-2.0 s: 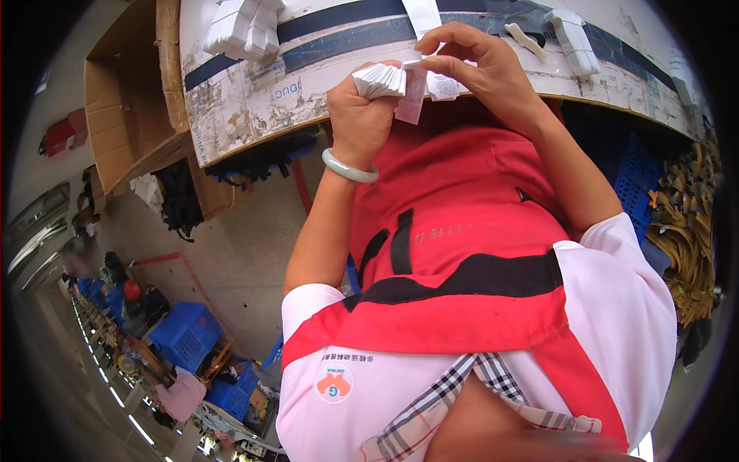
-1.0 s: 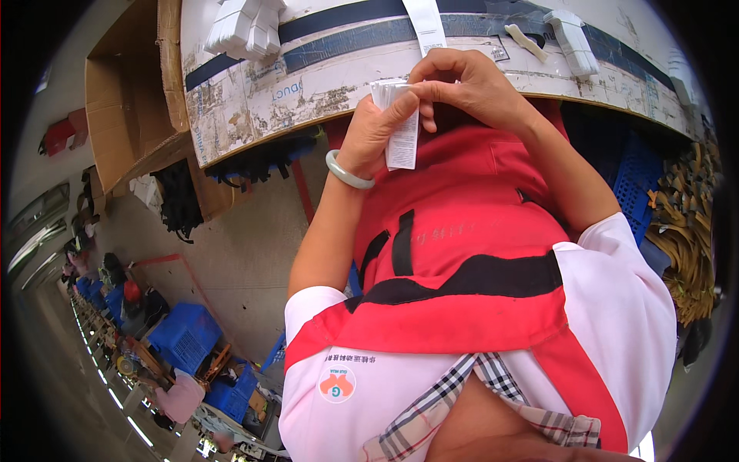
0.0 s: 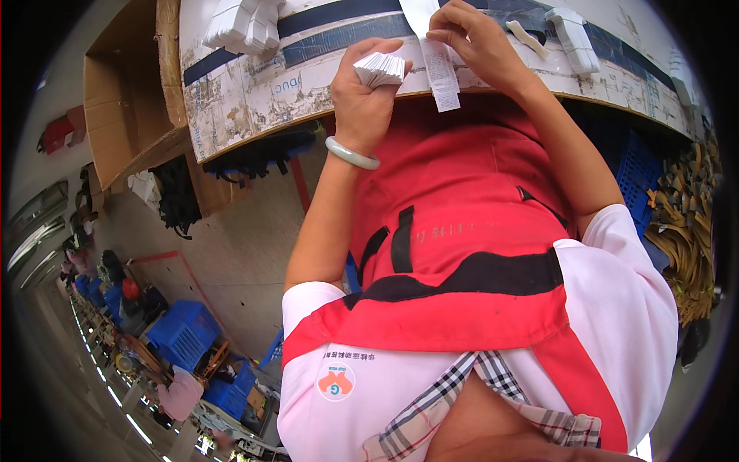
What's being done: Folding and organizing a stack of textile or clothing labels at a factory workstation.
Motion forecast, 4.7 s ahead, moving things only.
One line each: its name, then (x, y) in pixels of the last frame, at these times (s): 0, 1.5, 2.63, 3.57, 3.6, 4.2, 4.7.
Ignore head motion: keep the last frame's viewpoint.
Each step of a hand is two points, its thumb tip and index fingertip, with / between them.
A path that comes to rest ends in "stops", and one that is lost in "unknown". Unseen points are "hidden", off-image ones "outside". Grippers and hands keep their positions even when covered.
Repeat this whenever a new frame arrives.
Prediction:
bundle of folded white labels: (380, 72) (383, 96) (376, 74) (382, 85) (381, 85) (390, 103) (393, 65)
white printed care label: (435, 52) (431, 123) hidden hidden hidden hidden hidden
white printed care label: hidden (431, 43) (432, 53) (426, 98) (429, 104) (397, 123) hidden
white printed care label: hidden hidden hidden (431, 35) (431, 35) (431, 43) (420, 81)
left hand: (407, 64)/(403, 49) (409, 78)/(415, 82) (408, 67)/(399, 58) (407, 83)/(409, 78) (408, 82)/(411, 79) (409, 79)/(419, 78) (406, 67)/(408, 48)
right hand: (436, 33)/(440, 29) (431, 89)/(430, 93) (430, 39)/(433, 32) (429, 78)/(429, 79) (430, 82)/(431, 85) (432, 24)/(437, 20) (435, 47)/(437, 42)

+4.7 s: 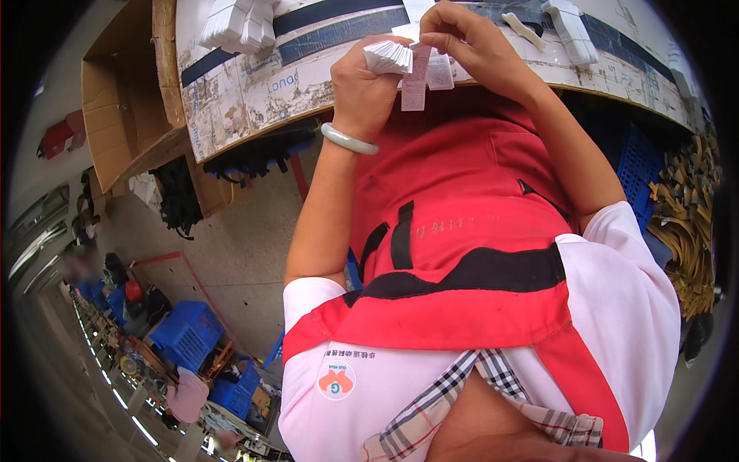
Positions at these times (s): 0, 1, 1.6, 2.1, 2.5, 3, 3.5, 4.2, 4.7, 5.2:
bundle of folded white labels: (388, 59) (378, 74) (391, 102) (378, 66) (380, 70) (378, 69) (384, 77) (387, 85) (378, 67) (378, 72)
white printed care label: (416, 74) (416, 91) (406, 123) hidden hidden hidden hidden hidden hidden hidden
white printed care label: hidden (426, 33) (426, 33) (426, 44) (432, 44) (413, 79) (426, 101) hidden hidden hidden
white printed care label: hidden hidden hidden hidden hidden hidden (425, 30) (428, 47) (415, 80) (414, 76)
left hand: (402, 61)/(403, 41) (400, 78)/(407, 65) (407, 78)/(419, 75) (406, 57)/(397, 39) (405, 71)/(399, 53) (399, 72)/(401, 55) (408, 76)/(410, 71) (417, 79)/(418, 77) (404, 70)/(403, 55) (408, 70)/(403, 59)
right hand: (430, 39)/(432, 35) (426, 64)/(422, 60) (424, 27)/(425, 20) (430, 37)/(434, 31) (430, 27)/(435, 23) (427, 54)/(425, 45) (431, 75)/(432, 75) (425, 27)/(430, 22) (431, 55)/(425, 44) (428, 63)/(421, 54)

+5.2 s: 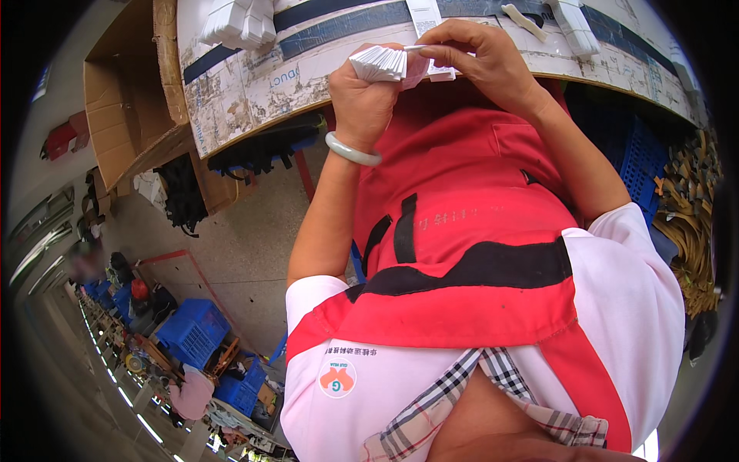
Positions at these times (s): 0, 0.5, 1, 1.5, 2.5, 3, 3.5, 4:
bundle of folded white labels: (379, 65) (382, 68) (395, 101) (382, 84) (395, 53) (395, 62) (398, 84) (383, 48)
white printed care label: (415, 67) (420, 81) (409, 117) hidden hidden hidden hidden hidden
white printed care label: hidden (424, 17) (424, 17) (424, 17) (437, 55) (441, 80) (407, 102) hidden
white printed care label: hidden hidden hidden hidden hidden (429, 13) (427, 20) (406, 56)
left hand: (409, 62)/(403, 51) (408, 64)/(407, 57) (408, 75)/(420, 77) (408, 68)/(414, 69) (418, 63)/(423, 42) (420, 61)/(421, 56) (413, 57)/(424, 61) (399, 46)/(400, 31)
right hand: (428, 55)/(422, 46) (428, 55)/(425, 51) (445, 48)/(439, 39) (503, 16)/(505, 6) (450, 42)/(441, 37) (440, 49)/(439, 51) (422, 10)/(418, 2) (421, 27)/(419, 24)

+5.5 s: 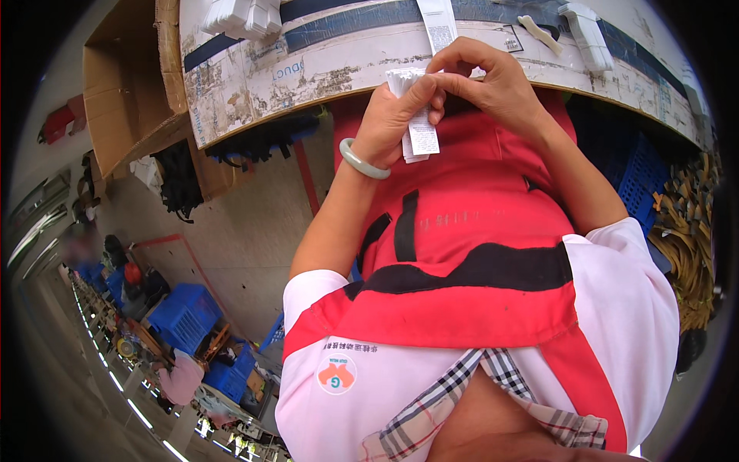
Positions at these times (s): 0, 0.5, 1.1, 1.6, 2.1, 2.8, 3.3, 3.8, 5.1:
bundle of folded white labels: (412, 109) (423, 151) (422, 153) (421, 151) (417, 150) (420, 153) (420, 146) (420, 133) (396, 53)
white printed care label: (421, 122) (430, 161) (429, 162) (429, 163) (423, 166) (421, 164) (421, 173) hidden hidden
white printed care label: (439, 23) (439, 23) (439, 23) (439, 23) (439, 23) (439, 23) (439, 23) (439, 23) (438, 61)
left hand: (424, 77)/(438, 91) (403, 105)/(447, 127) (394, 104)/(443, 128) (398, 107)/(441, 135) (441, 133)/(440, 132) (391, 110)/(440, 132) (441, 135)/(447, 139) (443, 119)/(448, 126) (425, 54)/(424, 41)
right hand: (438, 81)/(436, 73) (441, 117)/(440, 114) (442, 122)/(444, 115) (441, 128)/(442, 120) (441, 121)/(442, 115) (439, 124)/(440, 116) (435, 133)/(428, 117) (518, 30)/(522, 20) (451, 40)/(441, 36)

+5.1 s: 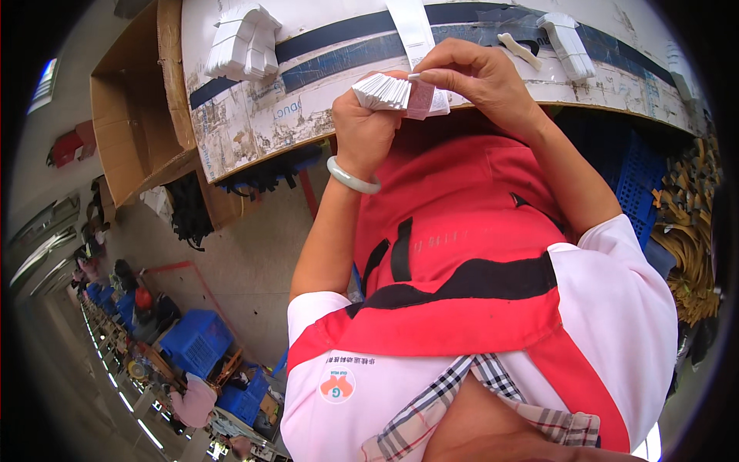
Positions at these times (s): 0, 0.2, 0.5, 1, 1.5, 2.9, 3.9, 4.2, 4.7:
bundle of folded white labels: (382, 92) (378, 97) (383, 101) (388, 116) (394, 39) hidden (371, 104) (376, 103) (382, 101)
white printed care label: (420, 97) (417, 105) (418, 115) (397, 138) hidden hidden hidden hidden hidden
white printed care label: hidden hidden (424, 50) (424, 50) (424, 50) (424, 50) (424, 50) (431, 59) (414, 119)
left hand: (409, 91)/(407, 78) (409, 93)/(406, 82) (410, 98)/(407, 90) (406, 93)/(415, 91) (400, 48)/(400, 47) unknown
right hand: (430, 77)/(421, 73) (427, 85)/(422, 79) (425, 92)/(423, 90) (423, 71)/(416, 66) (449, 30)/(437, 23) (518, 48)/(519, 46) (499, 40)/(497, 30) (433, 53)/(433, 43) (428, 92)/(423, 81)

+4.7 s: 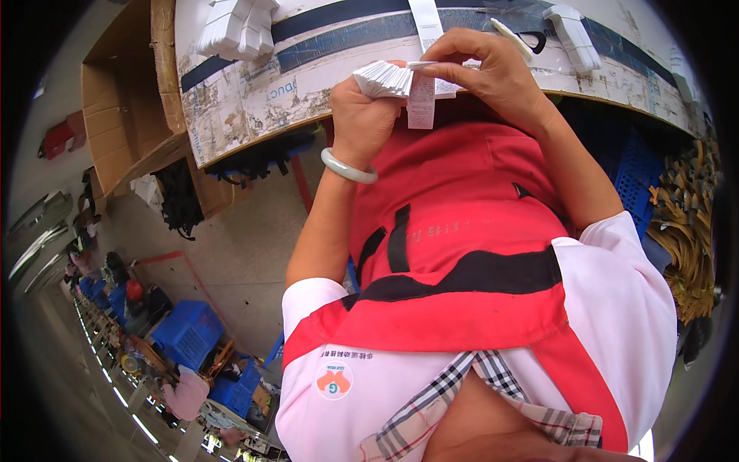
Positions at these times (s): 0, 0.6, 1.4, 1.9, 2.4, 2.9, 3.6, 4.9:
bundle of folded white labels: (383, 80) (378, 97) (376, 71) (380, 74) (381, 89) (403, 126) (406, 136) (408, 149)
white printed care label: (421, 95) (432, 127) hidden hidden hidden hidden hidden hidden
white printed care label: hidden (430, 38) (430, 44) (416, 79) (430, 109) (409, 130) (414, 144) (419, 169)
left hand: (404, 83)/(407, 65) (407, 80)/(416, 84) (405, 72)/(405, 62) (400, 77)/(401, 56) (408, 80)/(414, 76) (369, 81)/(427, 99) (369, 95)/(428, 105) (424, 126)/(430, 130)
right hand: (433, 71)/(428, 61) (434, 94)/(436, 96) (432, 33)/(430, 25) (430, 63)/(422, 53) (436, 88)/(437, 89) (420, 90)/(414, 87) (419, 116)/(405, 93) (427, 127)/(419, 107)

